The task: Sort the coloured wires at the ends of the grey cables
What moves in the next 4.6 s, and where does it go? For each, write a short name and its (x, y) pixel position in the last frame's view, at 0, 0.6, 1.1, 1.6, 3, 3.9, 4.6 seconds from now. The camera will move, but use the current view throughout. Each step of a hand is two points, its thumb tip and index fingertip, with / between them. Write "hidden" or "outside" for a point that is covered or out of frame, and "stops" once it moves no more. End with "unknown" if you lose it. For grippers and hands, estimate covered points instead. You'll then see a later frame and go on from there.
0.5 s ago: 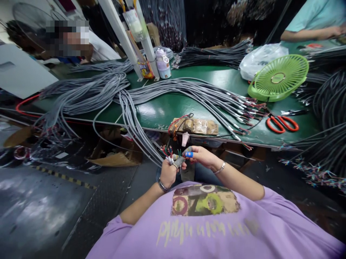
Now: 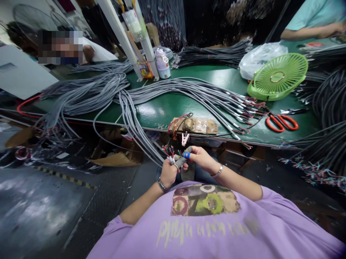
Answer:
left hand: (185, 158)/(185, 163) (184, 150)/(183, 154) (185, 150)/(183, 155) (189, 158)/(188, 163) (185, 149)/(183, 154) (184, 148)/(182, 153) (183, 152)/(182, 158)
right hand: (183, 155)/(186, 156) (188, 131)/(181, 138) (189, 131)/(182, 139) (184, 154)/(186, 155) (189, 130)/(179, 140) (188, 131)/(181, 140) (190, 131)/(184, 140)

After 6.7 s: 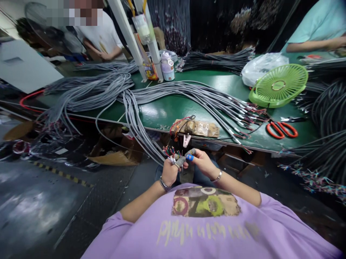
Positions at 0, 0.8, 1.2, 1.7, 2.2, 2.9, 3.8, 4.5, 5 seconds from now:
left hand: (186, 158)/(185, 162) (179, 154)/(178, 158) (185, 150)/(184, 154) (185, 152)/(183, 157) (182, 150)/(183, 155) (184, 152)/(183, 158) (185, 157)/(185, 161) (184, 159)/(183, 163) (182, 159)/(182, 161)
right hand: (187, 157)/(188, 158) (186, 154)/(186, 157) (190, 132)/(184, 139) (193, 132)/(184, 141) (189, 135)/(184, 141) (192, 136)/(185, 141) (186, 156)/(187, 157) (184, 152)/(187, 157) (184, 157)/(186, 158)

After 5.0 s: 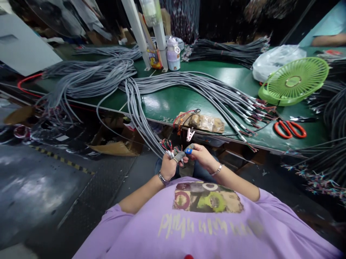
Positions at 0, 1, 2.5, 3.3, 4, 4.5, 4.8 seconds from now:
left hand: (185, 153)/(184, 155) (185, 150)/(184, 153) (187, 146)/(186, 150) (187, 146)/(185, 150) (186, 149)/(186, 153) (186, 153)/(185, 149) (189, 150)/(188, 146)
right hand: (186, 151)/(188, 152) (194, 138)/(193, 142) (194, 129)/(186, 135) (198, 131)/(188, 139) (186, 146)/(187, 147) (196, 131)/(189, 137) (193, 127)/(186, 134)

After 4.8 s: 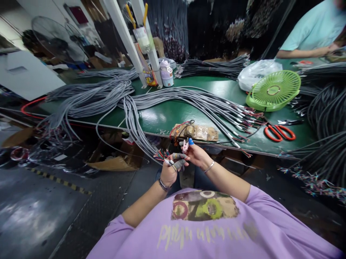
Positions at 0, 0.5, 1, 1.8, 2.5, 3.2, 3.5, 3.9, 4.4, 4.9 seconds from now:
bunch of grey cables with coloured wire ends: (137, 135) (137, 136) (137, 144) (137, 142) (137, 137) (147, 131) (147, 133) (145, 134) (139, 136) (136, 135)
left hand: (186, 160)/(185, 157) (184, 164)/(184, 161) (185, 175)/(183, 170) (180, 165)/(181, 162) (186, 166)/(184, 171) (186, 160)/(187, 165) (187, 164)/(187, 169) (183, 164)/(184, 169) (176, 168)/(176, 173) (181, 164)/(182, 170)
right hand: (189, 137)/(182, 144) (193, 141)/(187, 149) (178, 175)/(176, 169) (185, 167)/(186, 166) (182, 162)/(184, 162) (189, 159)/(189, 160) (187, 162)/(186, 161) (185, 163)/(187, 165) (187, 158)/(190, 161) (185, 162)/(184, 161)

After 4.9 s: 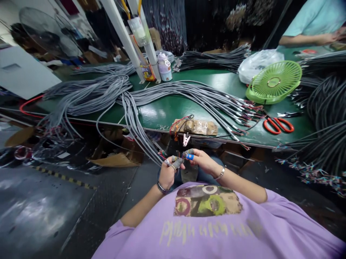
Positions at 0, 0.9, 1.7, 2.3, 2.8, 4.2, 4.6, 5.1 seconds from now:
left hand: (182, 158)/(183, 164) (172, 156)/(173, 163) (180, 154)/(180, 159) (187, 151)/(185, 156) (187, 153)/(186, 158) (186, 152)/(185, 157) (184, 157)/(184, 162) (185, 151)/(185, 156)
right hand: (186, 156)/(185, 156) (170, 156)/(172, 155) (193, 136)/(189, 145) (192, 133)/(184, 142) (190, 132)/(182, 140) (191, 132)/(183, 140) (189, 135)/(183, 139) (188, 133)/(183, 139)

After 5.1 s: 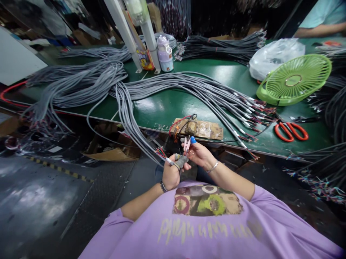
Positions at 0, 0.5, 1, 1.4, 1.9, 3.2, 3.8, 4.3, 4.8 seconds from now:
left hand: (186, 157)/(185, 162) (184, 159)/(183, 165) (184, 156)/(183, 162) (184, 156)/(184, 161) (189, 167)/(188, 172) (183, 160)/(184, 164) (182, 160)/(183, 163) (187, 157)/(187, 161) (188, 158)/(186, 163)
right hand: (189, 135)/(184, 142) (192, 135)/(184, 142) (191, 137)/(184, 144) (191, 135)/(184, 143) (186, 163)/(186, 164) (182, 157)/(185, 159) (194, 138)/(187, 147) (190, 135)/(184, 143) (194, 134)/(183, 143)

